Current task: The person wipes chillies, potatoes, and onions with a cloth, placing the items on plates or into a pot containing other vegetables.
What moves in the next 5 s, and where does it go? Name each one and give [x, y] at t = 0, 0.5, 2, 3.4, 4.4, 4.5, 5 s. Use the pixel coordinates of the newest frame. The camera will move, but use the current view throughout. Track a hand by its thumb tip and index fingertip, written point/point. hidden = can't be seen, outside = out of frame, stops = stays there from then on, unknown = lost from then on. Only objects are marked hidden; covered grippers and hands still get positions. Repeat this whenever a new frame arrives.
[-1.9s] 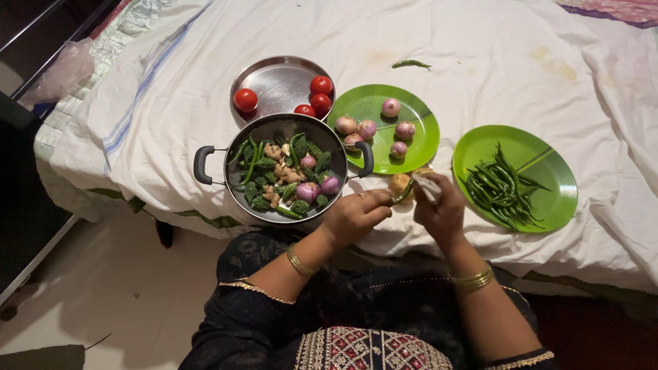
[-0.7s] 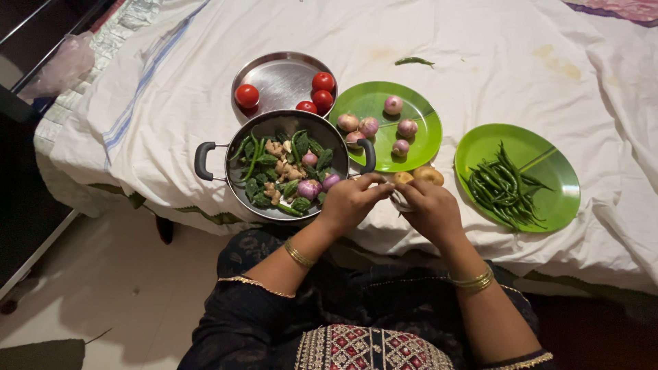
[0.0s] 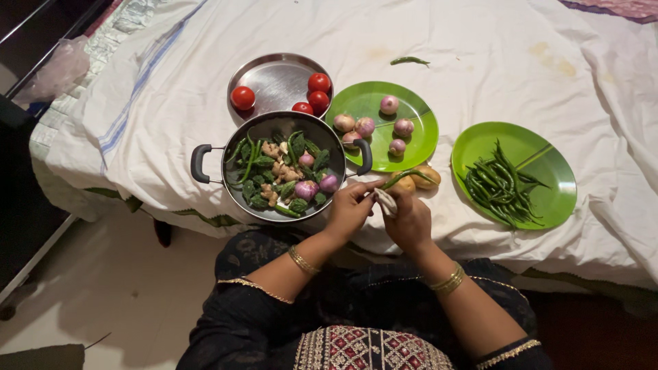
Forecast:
small off-white cloth: [387, 201] [405, 189] [404, 201] [430, 187] [396, 201] [399, 197] [425, 183]
long green chilli: [404, 175] [394, 183] [404, 182] [406, 187] [392, 188] [390, 188] [397, 169]
left hand: [377, 195]/[384, 179] [385, 197]/[387, 184] [375, 194]/[387, 186] [375, 196]/[384, 193] [382, 197]/[381, 191] [381, 195]/[380, 189] [376, 187]/[375, 181]
right hand: [380, 202]/[391, 191] [398, 187]/[411, 179] [398, 203]/[405, 190] [426, 176]/[437, 170] [396, 191]/[397, 177] [398, 190]/[402, 174] [426, 179]/[428, 168]

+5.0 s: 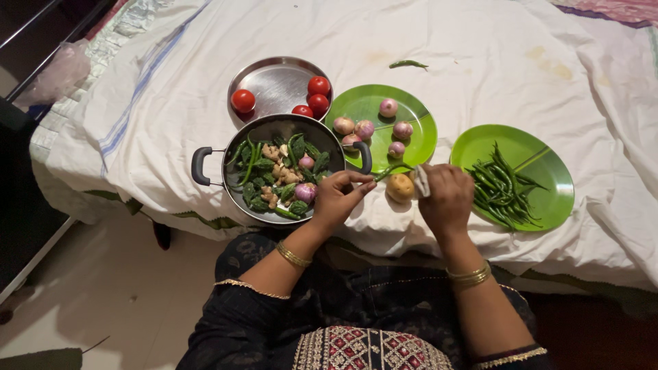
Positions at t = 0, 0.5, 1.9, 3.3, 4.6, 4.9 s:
small off-white cloth: [422, 182] [420, 186] [408, 193] [403, 184] [384, 201] [388, 196]
long green chilli: [394, 169] [407, 216] [390, 188] [385, 169] hidden [379, 189]
left hand: [373, 187]/[371, 181] [388, 222]/[390, 220] [373, 191]/[374, 185] [375, 188]/[373, 179] [376, 188]/[375, 188] [366, 179]/[371, 181]
right hand: [423, 178]/[425, 167] [412, 190]/[409, 172] [404, 199]/[400, 176] [417, 180]/[409, 170] [385, 206]/[382, 190] [385, 200]/[386, 184]

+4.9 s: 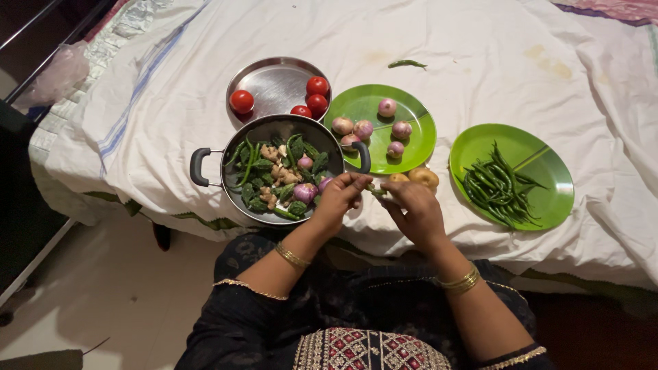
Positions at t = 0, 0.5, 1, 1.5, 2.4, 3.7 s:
small off-white cloth: [387, 197] [402, 191] [397, 214] [405, 214] [526, 191] [574, 162]
long green chilli: [377, 190] [371, 173] [375, 177] [379, 182] [527, 162] hidden
left hand: [364, 180]/[370, 183] [336, 161]/[345, 162] [343, 165]/[353, 165] [350, 168]/[360, 169] [313, 164]/[306, 158] [316, 182]/[309, 178]
right hand: [384, 202]/[384, 186] [404, 193]/[398, 176] [396, 196]/[390, 194] [395, 201]/[393, 192] [534, 174]/[541, 175] [630, 165]/[576, 147]

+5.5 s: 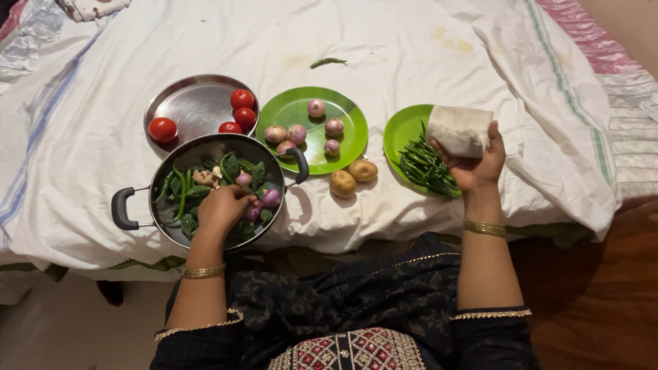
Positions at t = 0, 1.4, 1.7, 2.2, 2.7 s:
small off-white cloth: [460, 131] [313, 197] [307, 207] [296, 195] [308, 204]
left hand: [255, 198]/[247, 196] [315, 199]/[308, 190] [305, 197]/[305, 187] [271, 185]/[303, 181] [294, 187]/[299, 175]
right hand: [502, 125]/[462, 118] [326, 213]/[319, 193] [325, 226]/[306, 215] [312, 232]/[302, 216] [326, 213]/[329, 196]

